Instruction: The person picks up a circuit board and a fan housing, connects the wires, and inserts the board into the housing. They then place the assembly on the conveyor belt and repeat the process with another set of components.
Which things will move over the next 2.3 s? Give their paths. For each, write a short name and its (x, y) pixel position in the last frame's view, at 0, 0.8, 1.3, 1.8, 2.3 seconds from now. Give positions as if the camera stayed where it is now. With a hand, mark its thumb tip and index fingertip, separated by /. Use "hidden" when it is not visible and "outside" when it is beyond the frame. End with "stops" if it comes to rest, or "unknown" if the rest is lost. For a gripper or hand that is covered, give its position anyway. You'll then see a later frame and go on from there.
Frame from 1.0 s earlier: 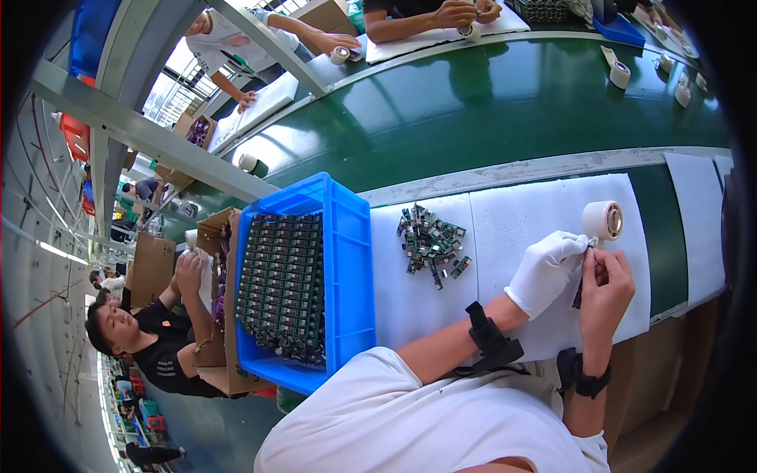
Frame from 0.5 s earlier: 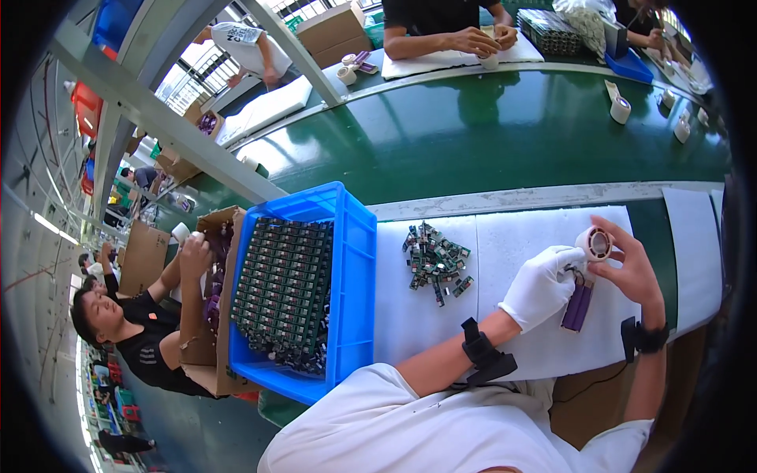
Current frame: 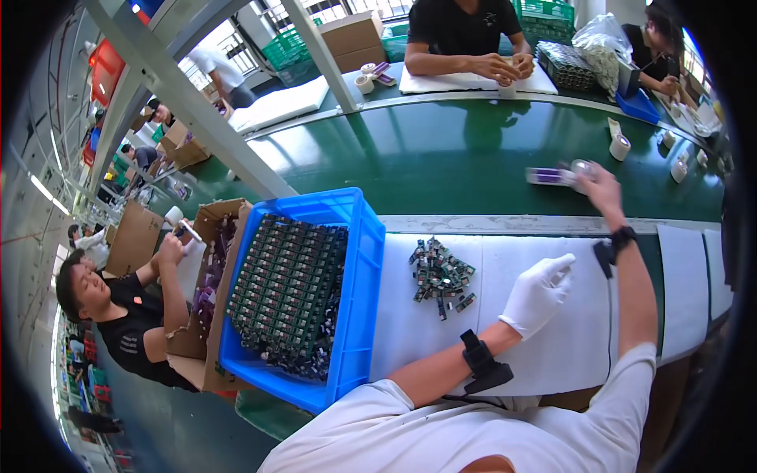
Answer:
white fan housing with purple batteries: (582, 175) (417, 151) stops
white fan housing with purple batteries: (364, 84) (351, 87) (347, 88) (335, 98) (342, 102)
left hand: (566, 281)/(571, 257) (377, 67)/(376, 70) (361, 80)/(350, 77) (355, 89)/(347, 85) (366, 89)/(355, 84)
right hand: (579, 176)/(586, 166) (491, 118)/(478, 121) (533, 138)/(527, 143) (517, 167)/(514, 171) (515, 160)/(511, 166)

